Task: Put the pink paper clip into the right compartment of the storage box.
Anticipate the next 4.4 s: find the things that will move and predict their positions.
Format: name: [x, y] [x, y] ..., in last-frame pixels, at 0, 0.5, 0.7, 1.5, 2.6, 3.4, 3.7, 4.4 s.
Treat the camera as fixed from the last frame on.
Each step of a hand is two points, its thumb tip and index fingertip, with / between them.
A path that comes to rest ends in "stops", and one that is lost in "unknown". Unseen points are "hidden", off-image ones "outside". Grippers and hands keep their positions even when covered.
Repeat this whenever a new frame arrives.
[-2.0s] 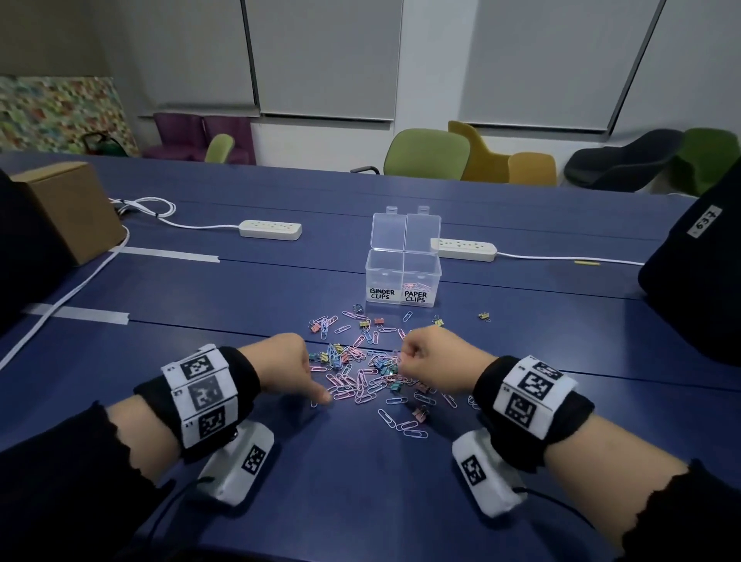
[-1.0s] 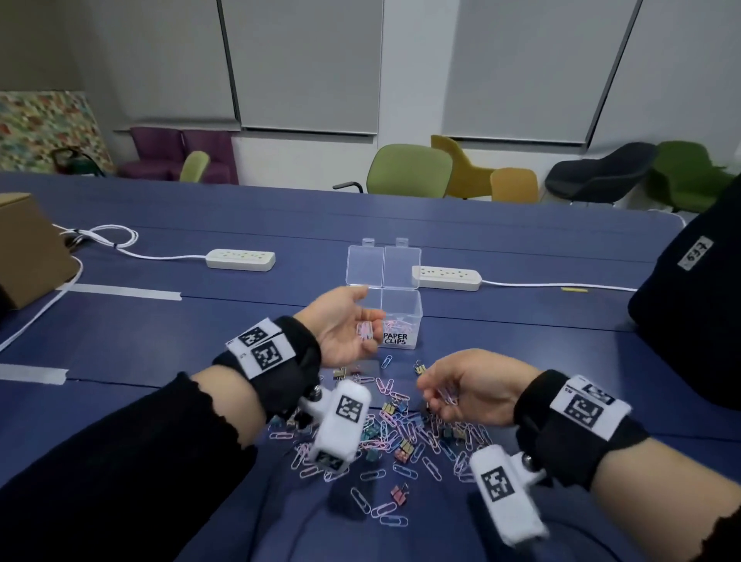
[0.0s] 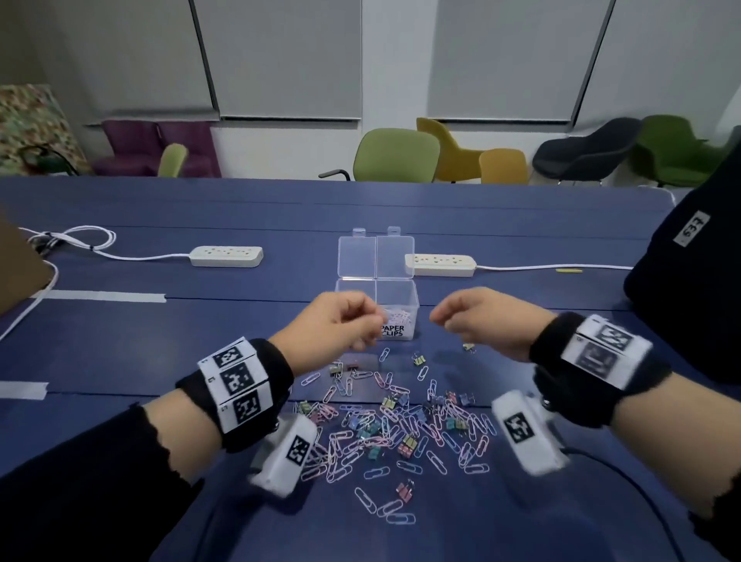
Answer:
left hand: [378, 321]/[381, 328] [371, 447]/[377, 412] [382, 454]/[386, 422] [364, 434]/[364, 413] [396, 398]/[410, 401] [417, 416]/[410, 424] [422, 441]/[432, 418] [392, 384]/[382, 391]
right hand: [446, 328]/[429, 326] [499, 464]/[464, 450] [493, 453]/[457, 450] [470, 442]/[479, 447] [476, 430]/[500, 432] [477, 445]/[490, 461] [488, 415]/[497, 418] [490, 514]/[499, 499]

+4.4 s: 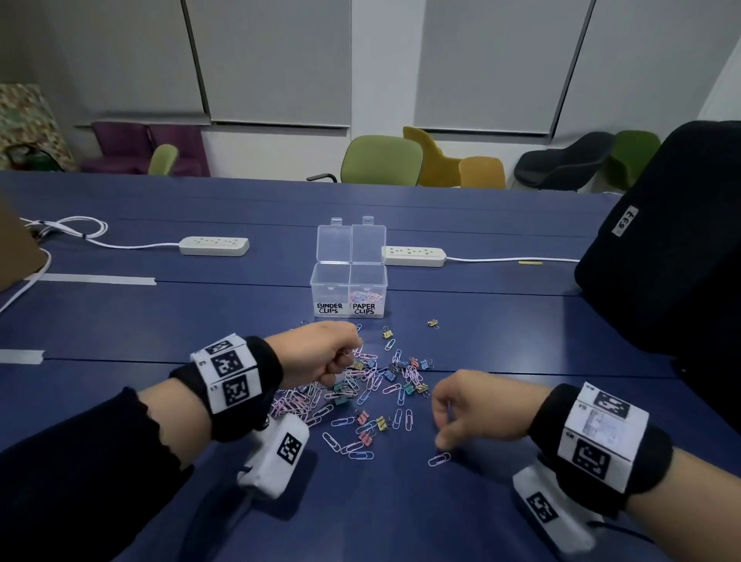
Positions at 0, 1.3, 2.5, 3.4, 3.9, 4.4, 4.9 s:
bunch of pink paper clips: hidden [339, 366] hidden hidden hidden hidden [296, 345]
left hand: [357, 343]/[347, 346] [348, 366]/[343, 358] [402, 409]/[384, 386] [397, 411]/[380, 402] [403, 408]/[410, 387] [396, 390]/[384, 388] [316, 330]/[312, 331]
right hand: [435, 444]/[443, 433] [422, 424]/[434, 427] [416, 371]/[420, 364] [441, 315]/[444, 328] [422, 340]/[434, 353] [416, 368]/[429, 375] [387, 393]/[395, 387]

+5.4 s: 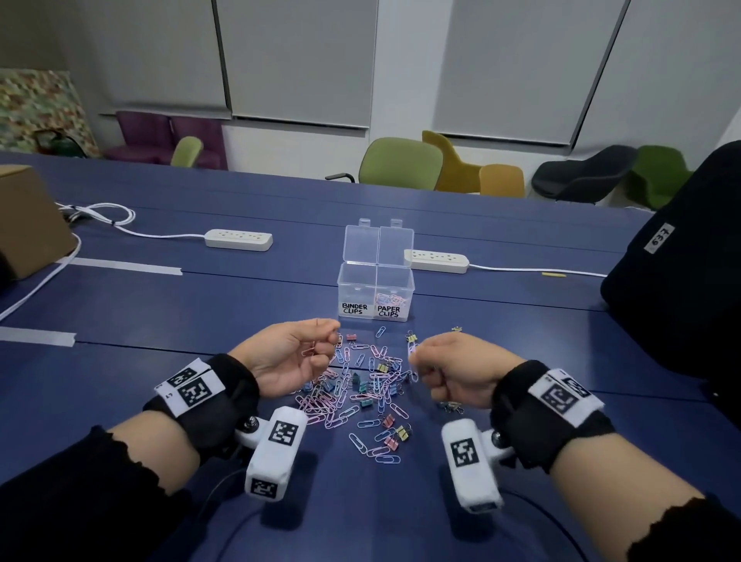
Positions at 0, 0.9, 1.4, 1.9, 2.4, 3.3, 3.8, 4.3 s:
bunch of pink paper clips: [413, 357] hidden hidden hidden [403, 344] hidden hidden hidden
bunch of pink paper clips: [310, 350] hidden hidden [297, 384] [328, 330] hidden hidden hidden
left hand: [337, 332]/[337, 329] [320, 402]/[324, 399] [314, 363]/[307, 373] [312, 370]/[311, 371] [343, 294]/[349, 319] [324, 236]/[345, 249] [299, 305]/[301, 307] [301, 339]/[293, 333]
right hand: [411, 364]/[423, 363] [346, 378]/[352, 393] [352, 399]/[353, 399] [350, 405]/[362, 403] [401, 347]/[412, 342] [390, 249]/[387, 253] [408, 253]/[390, 245] [339, 324]/[325, 321]

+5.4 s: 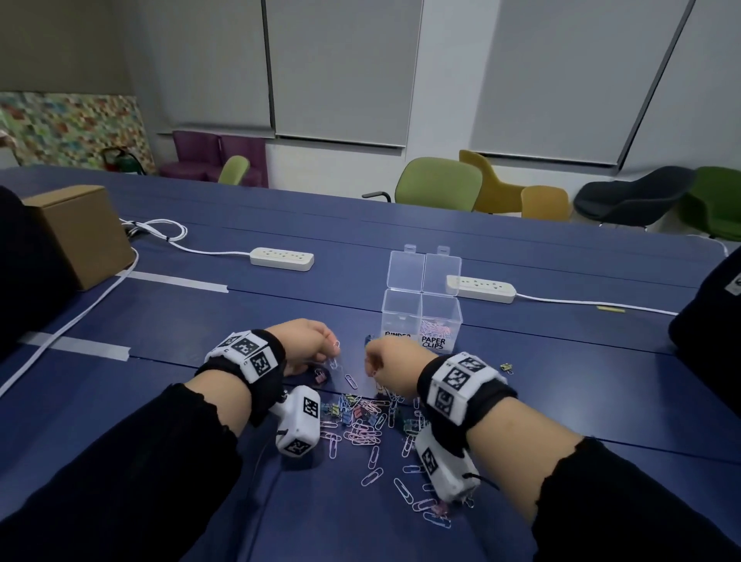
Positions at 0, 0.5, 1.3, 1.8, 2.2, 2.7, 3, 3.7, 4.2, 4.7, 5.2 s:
bunch of pink paper clips: hidden hidden hidden [421, 352] [429, 353] [440, 354] [446, 354] hidden hidden hidden [461, 376]
bunch of pink paper clips: hidden hidden hidden hidden hidden hidden [371, 368] [378, 372] [353, 385] hidden hidden
light blue paper clip: [333, 362] [340, 340] [311, 351] [311, 352] [311, 353] [311, 353] [311, 353] [311, 353] [311, 353] [311, 353] hidden
left hand: [335, 356]/[334, 351] [339, 329]/[340, 325] [298, 340]/[308, 345] [350, 410]/[347, 397] [362, 432]/[362, 421] [364, 406]/[365, 415] [362, 372]/[360, 369] [380, 373]/[384, 374] [374, 359]/[365, 372] [372, 368]/[380, 379] [340, 330]/[339, 352]
right hand: [383, 367]/[368, 375] [386, 398]/[381, 402] [392, 402]/[391, 399] [416, 339]/[421, 340] [390, 417]/[405, 411] [397, 393]/[406, 400] [443, 344]/[458, 347] [421, 415]/[418, 404] [419, 419]/[425, 410] [416, 425]/[429, 419] [442, 367]/[458, 368]

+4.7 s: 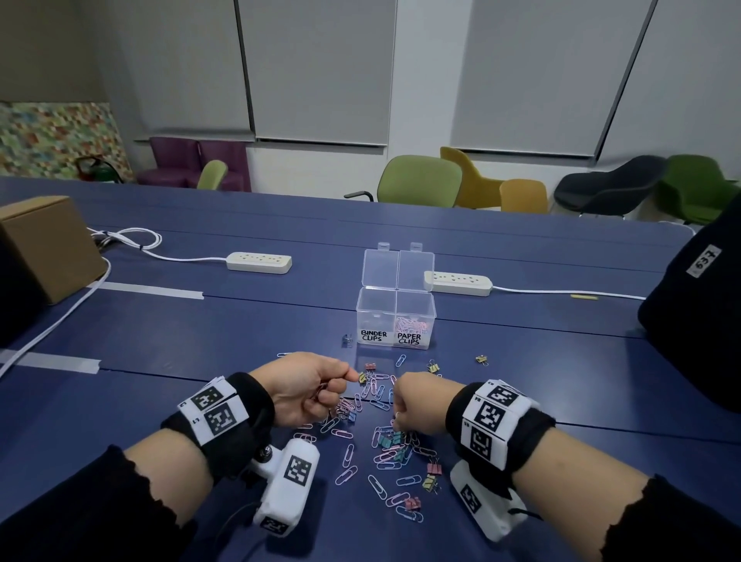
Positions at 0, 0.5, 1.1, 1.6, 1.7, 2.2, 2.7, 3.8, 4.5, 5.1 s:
bunch of pink paper clips: hidden [431, 370] hidden hidden hidden [397, 359] hidden hidden [455, 370] [470, 404]
bunch of pink paper clips: hidden hidden hidden hidden hidden [316, 348] hidden hidden hidden [351, 391]
left hand: [345, 367]/[353, 377] [313, 330]/[312, 352] [292, 359]/[281, 356] [290, 355]/[277, 351] [290, 356]/[279, 354] [325, 343]/[319, 337] [357, 338]/[335, 345] [398, 415]/[401, 402] [383, 375]/[381, 390] [365, 376]/[366, 379]
right hand: [392, 421]/[405, 414] [414, 362]/[428, 362] [398, 389]/[407, 388] [393, 381]/[393, 377] [393, 383]/[393, 379] [400, 358]/[407, 355] [442, 349]/[446, 354] [422, 399]/[422, 399] [454, 372]/[468, 373] [444, 376]/[468, 392]

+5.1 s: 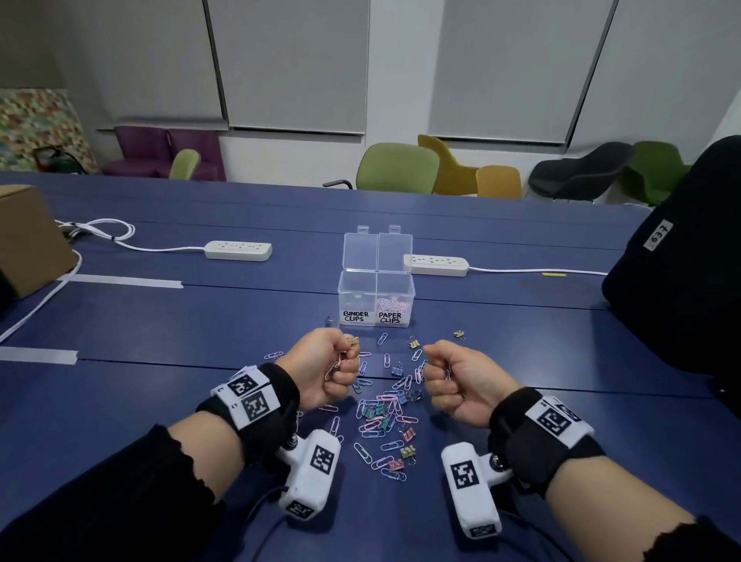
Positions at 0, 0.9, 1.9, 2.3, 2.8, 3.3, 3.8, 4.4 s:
left hand: [348, 353]/[349, 354] [394, 401]/[380, 394] [359, 322]/[351, 353] [377, 437]/[373, 416] [375, 426]/[369, 417] [378, 421]/[360, 415] [374, 422]/[359, 414] [374, 428]/[359, 421]
right hand: [423, 349]/[445, 361] [405, 383]/[420, 375] [411, 356]/[426, 372] [407, 422]/[408, 397] [406, 411]/[413, 405] [402, 419]/[402, 412] [408, 408]/[405, 402] [408, 407]/[408, 402]

